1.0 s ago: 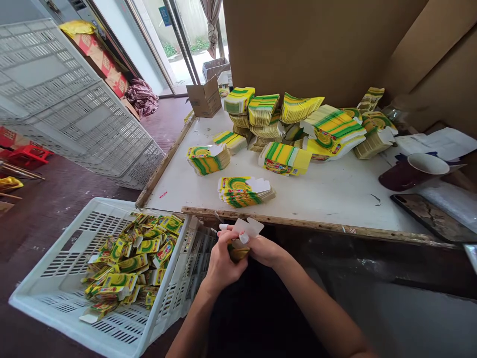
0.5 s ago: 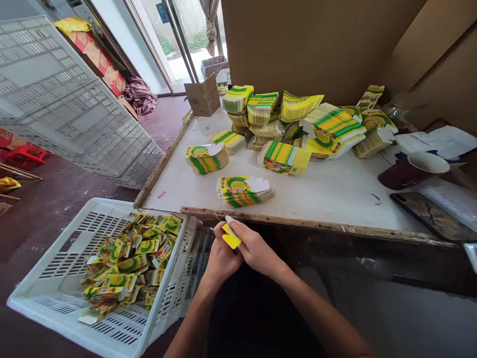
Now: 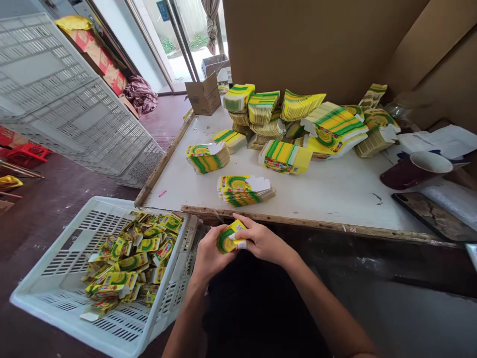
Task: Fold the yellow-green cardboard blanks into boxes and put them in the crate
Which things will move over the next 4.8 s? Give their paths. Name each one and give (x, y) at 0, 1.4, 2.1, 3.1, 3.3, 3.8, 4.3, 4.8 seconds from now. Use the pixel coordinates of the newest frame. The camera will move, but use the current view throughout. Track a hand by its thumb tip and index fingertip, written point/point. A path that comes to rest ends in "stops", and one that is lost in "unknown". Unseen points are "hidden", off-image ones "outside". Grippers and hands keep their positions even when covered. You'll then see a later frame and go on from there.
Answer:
yellow-green cardboard box blank: (241, 184) (196, 237) (231, 226) (239, 245) (238, 241) (234, 241) (232, 241) (155, 239)
left hand: (233, 246)/(230, 229) (193, 225)/(202, 221) (192, 232)/(205, 214) (245, 254)/(237, 229) (243, 250)/(236, 229) (235, 246)/(226, 228) (235, 250)/(234, 231) (171, 235)/(147, 229)
right hand: (237, 244)/(227, 240) (214, 260)/(211, 238) (241, 226)/(231, 231) (237, 235)/(226, 230) (239, 227)/(225, 226) (237, 243)/(222, 229) (239, 249)/(228, 246) (245, 197)/(236, 185)

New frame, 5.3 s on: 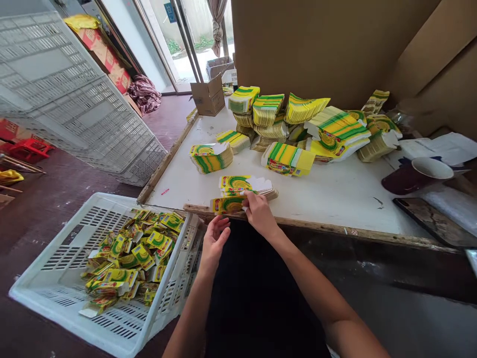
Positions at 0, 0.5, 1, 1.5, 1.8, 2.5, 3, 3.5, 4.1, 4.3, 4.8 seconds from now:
yellow-green cardboard box blank: (233, 204) (218, 223) (222, 234) (215, 231) (208, 230) (223, 228) (230, 235) (240, 235) (239, 239) (236, 238) (237, 233)
left hand: (228, 226)/(222, 216) (204, 226)/(213, 207) (216, 242)/(222, 220) (201, 231)/(215, 210) (191, 226)/(212, 216) (194, 226)/(213, 219) (243, 245)/(232, 224) (246, 245)/(236, 229) (246, 251)/(240, 237) (244, 247)/(236, 228) (238, 246)/(235, 226)
right hand: (248, 208)/(237, 196) (230, 229)/(234, 214) (232, 236)/(235, 223) (229, 242)/(232, 226) (220, 252)/(219, 231) (249, 222)/(243, 226) (241, 230)/(239, 209) (246, 221)/(225, 220) (231, 248)/(224, 221) (239, 242)/(225, 221) (240, 239)/(228, 231)

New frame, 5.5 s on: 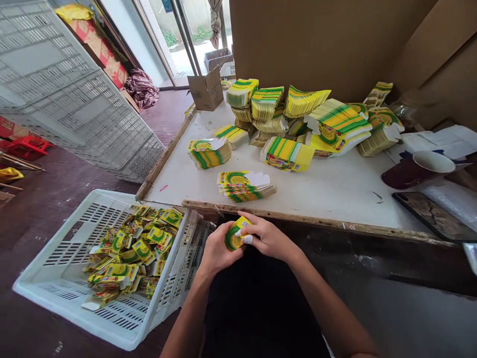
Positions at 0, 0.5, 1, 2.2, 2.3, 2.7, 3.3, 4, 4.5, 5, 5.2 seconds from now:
yellow-green cardboard box blank: (237, 234) (233, 231) (151, 231) (159, 233) stops
yellow-green cardboard box blank: (242, 179) (242, 179) (242, 179) (201, 229) (207, 231) (222, 224) (229, 239) (236, 242) (235, 234) stops
left hand: (239, 245)/(238, 225) (236, 240)/(233, 221) (173, 224)/(137, 222) (180, 227)/(204, 221) (188, 233)/(209, 219) (219, 228)/(223, 219) (230, 272)/(231, 232) (244, 249)/(236, 225) (242, 242)/(232, 220) (237, 247)/(235, 227) (238, 245)/(237, 224)
right hand: (241, 239)/(235, 239) (239, 234)/(227, 214) (256, 208)/(250, 201) (217, 258)/(211, 239) (218, 252)/(215, 232) (237, 229)/(230, 230) (237, 236)/(229, 243) (234, 232)/(221, 217) (238, 236)/(223, 226) (241, 242)/(231, 240) (244, 243)/(234, 242)

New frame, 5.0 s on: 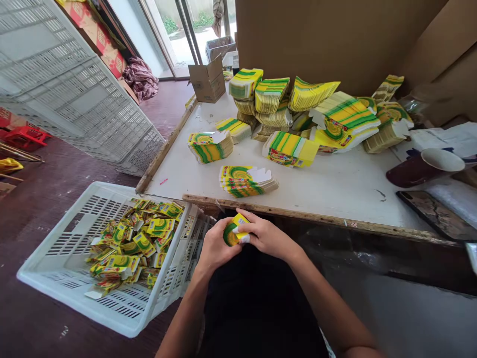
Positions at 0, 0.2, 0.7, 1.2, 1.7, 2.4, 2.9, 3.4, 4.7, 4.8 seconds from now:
yellow-green cardboard box blank: (236, 230) (238, 228) (236, 226) (140, 239) (147, 249) stops
yellow-green cardboard box blank: (244, 174) (244, 174) (244, 174) (244, 174) (240, 176) (203, 221) (213, 227) (221, 218) (238, 234) (235, 226)
left hand: (237, 241)/(236, 222) (238, 240)/(238, 219) (240, 237)/(237, 216) (156, 227)/(118, 226) (225, 222)/(216, 208) (183, 216)/(204, 213) (218, 228)/(210, 216) (208, 220)/(220, 223) (246, 255)/(243, 226) (246, 245)/(240, 223)
right hand: (242, 237)/(231, 235) (245, 238)/(235, 236) (241, 232)/(230, 215) (244, 226)/(238, 210) (249, 182)/(244, 172) (220, 243)/(218, 221) (219, 244)/(222, 233) (224, 229)/(231, 227) (246, 230)/(234, 233) (248, 223)/(241, 206)

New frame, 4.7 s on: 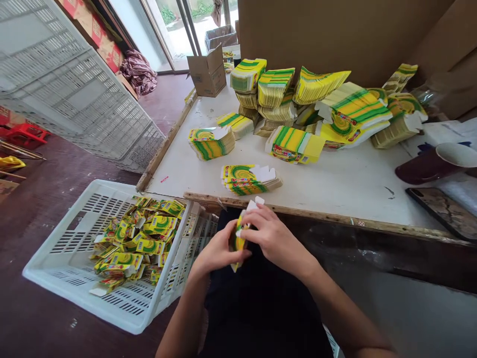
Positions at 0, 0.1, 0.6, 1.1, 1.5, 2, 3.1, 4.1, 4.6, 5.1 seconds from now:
yellow-green cardboard box blank: (247, 173) (247, 173) (247, 173) (247, 173) (247, 173) (247, 173) (243, 175) (224, 220) (240, 235) (246, 229)
left hand: (249, 255)/(246, 225) (249, 245)/(243, 222) (246, 242)/(237, 214) (246, 238)/(237, 216) (241, 234)/(236, 218) (239, 238)/(241, 220) (221, 227)/(217, 216) (211, 230)/(219, 208) (214, 255)/(228, 211) (253, 239)/(239, 212)
right hand: (249, 230)/(237, 233) (252, 222)/(245, 205) (241, 227)/(227, 213) (235, 235)/(226, 212) (246, 232)/(233, 212) (248, 233)/(240, 229) (254, 185)/(243, 179) (227, 237)/(223, 218) (249, 229)/(239, 235) (252, 223)/(246, 197)

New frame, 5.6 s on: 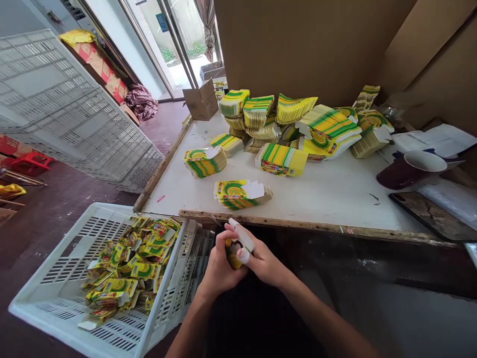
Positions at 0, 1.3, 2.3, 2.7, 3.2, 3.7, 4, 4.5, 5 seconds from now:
yellow-green cardboard box blank: (236, 251) (173, 237) hidden hidden hidden hidden hidden hidden hidden
yellow-green cardboard box blank: (238, 189) (238, 189) (199, 239) (209, 238) (227, 233) (234, 243) (235, 248) (228, 251) (237, 250)
left hand: (244, 259)/(235, 239) (191, 240)/(167, 230) unknown
right hand: (231, 253)/(223, 224) (225, 229)/(221, 206) (209, 271)/(207, 240) (222, 245)/(224, 246) (230, 247)/(218, 240) (229, 238)/(218, 227) (232, 236)/(221, 223) (233, 253)/(217, 249) (241, 264)/(230, 262)

